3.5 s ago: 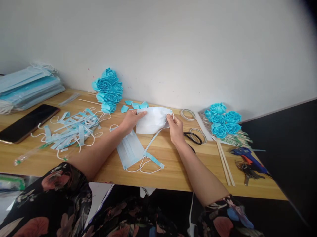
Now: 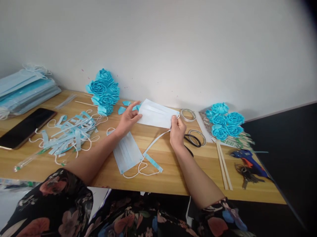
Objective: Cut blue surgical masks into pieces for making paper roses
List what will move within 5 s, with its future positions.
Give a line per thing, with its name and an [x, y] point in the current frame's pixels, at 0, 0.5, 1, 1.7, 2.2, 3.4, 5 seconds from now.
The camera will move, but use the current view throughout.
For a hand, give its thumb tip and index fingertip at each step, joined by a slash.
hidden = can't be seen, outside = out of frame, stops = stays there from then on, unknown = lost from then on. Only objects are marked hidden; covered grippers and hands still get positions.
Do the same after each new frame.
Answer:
pale blue and white surgical mask: [158, 115] [154, 116] [149, 120] [151, 122] [152, 120] [153, 117] [151, 120]
left hand: [144, 115]/[141, 102] [138, 107]/[146, 109] [141, 109]/[139, 115] [139, 108]/[138, 118] [144, 113]/[143, 114] [140, 109]/[136, 118] [142, 110]/[139, 116]
right hand: [174, 115]/[173, 126] [172, 116]/[173, 127] [168, 118]/[170, 129] [168, 118]/[172, 128] [168, 117]/[171, 127] [166, 118]/[166, 124] [159, 121]/[158, 121]

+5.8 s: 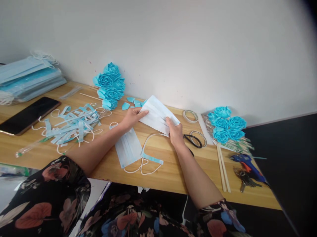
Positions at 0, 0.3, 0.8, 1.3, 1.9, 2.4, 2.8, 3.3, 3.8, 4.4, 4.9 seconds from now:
pale blue and white surgical mask: [158, 116] [156, 117] [159, 114] [160, 112] [153, 114] [156, 117] [155, 119] [154, 119] [147, 131] [149, 129] [149, 127]
left hand: [150, 111]/[147, 116] [151, 111]/[146, 116] [150, 111]/[145, 116] [148, 107]/[152, 104] [144, 104]/[145, 106] [147, 106]/[146, 111] [148, 108]/[146, 112] [146, 104]/[144, 112] [147, 105]/[157, 118] [143, 106]/[157, 121] [149, 128]/[152, 124]
right hand: [165, 117]/[164, 118] [161, 120]/[161, 120] [165, 117]/[164, 118] [165, 118]/[165, 116] [166, 118]/[162, 119] [173, 115]/[172, 124] [172, 115]/[174, 126] [173, 115]/[175, 126] [163, 120]/[167, 128] [167, 118]/[169, 127] [166, 118]/[168, 127]

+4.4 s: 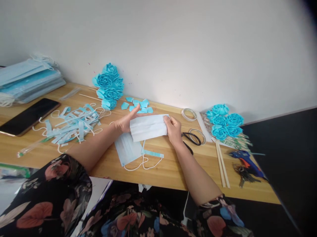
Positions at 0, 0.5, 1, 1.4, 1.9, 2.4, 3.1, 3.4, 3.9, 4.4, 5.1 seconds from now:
pale blue and white surgical mask: [149, 127] [148, 126] [144, 117] [142, 117] [141, 108] [138, 118] [139, 120] [139, 124] stops
black-handled scissors: [189, 140] [189, 140] [189, 140] [184, 143] [205, 136] [174, 126] [168, 130] [166, 131] [162, 133] [159, 133] [159, 133]
left hand: [142, 105]/[156, 120] [149, 126]/[151, 122] [147, 113]/[146, 110] [148, 116]/[145, 110] [146, 103]/[144, 105] [144, 118]/[141, 116] [147, 119]/[141, 118] [149, 123]/[146, 121] stops
right hand: [165, 116]/[168, 125] [165, 116]/[167, 125] [181, 129]/[180, 127] [184, 143]/[182, 135] [195, 133]/[198, 121] [171, 123]/[157, 120] [165, 131]/[153, 130] [159, 132]/[153, 132] [159, 133]/[153, 132] [158, 134]/[159, 141] [158, 133]/[162, 142]

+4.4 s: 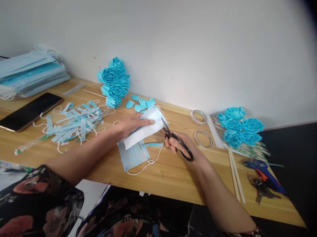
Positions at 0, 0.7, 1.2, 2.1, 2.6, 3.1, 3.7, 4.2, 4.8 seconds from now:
pale blue and white surgical mask: [146, 128] [145, 128] [145, 127] [145, 131] [146, 132] [145, 132] [145, 135] stops
left hand: [156, 123]/[154, 122] [157, 123]/[152, 122] [156, 120]/[153, 123] [158, 125]/[154, 126] [158, 125]/[154, 126] [158, 124]/[154, 125] [157, 128]/[154, 128] [158, 127]/[154, 128] [158, 127]/[154, 131]
right hand: [167, 138]/[166, 145] [167, 137]/[170, 147] [165, 138]/[160, 136] [164, 141]/[166, 144] [163, 141]/[167, 145] [163, 142]/[160, 139] [162, 144]/[161, 142] [162, 143]/[164, 145] [161, 144]/[159, 141]

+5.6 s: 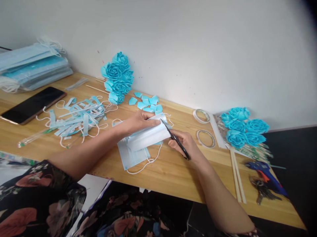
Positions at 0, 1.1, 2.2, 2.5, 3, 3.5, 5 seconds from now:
pale blue and white surgical mask: [149, 134] [148, 135] [148, 135] [149, 134] [150, 133] [168, 115] [147, 112]
black-handled scissors: [176, 140] [175, 139] [174, 139] [175, 138] [178, 141] [187, 135] [173, 138]
left hand: [162, 123]/[155, 128] [162, 124]/[157, 129] [162, 123]/[154, 130] [162, 122]/[153, 129] [161, 120]/[155, 126] [155, 105]/[160, 104] [158, 112]/[160, 105]
right hand: [164, 141]/[162, 137] [164, 140]/[161, 136] [164, 140]/[162, 139] [164, 140]/[162, 137] [165, 137]/[166, 138] [186, 120]/[183, 135] [166, 134]/[160, 130]

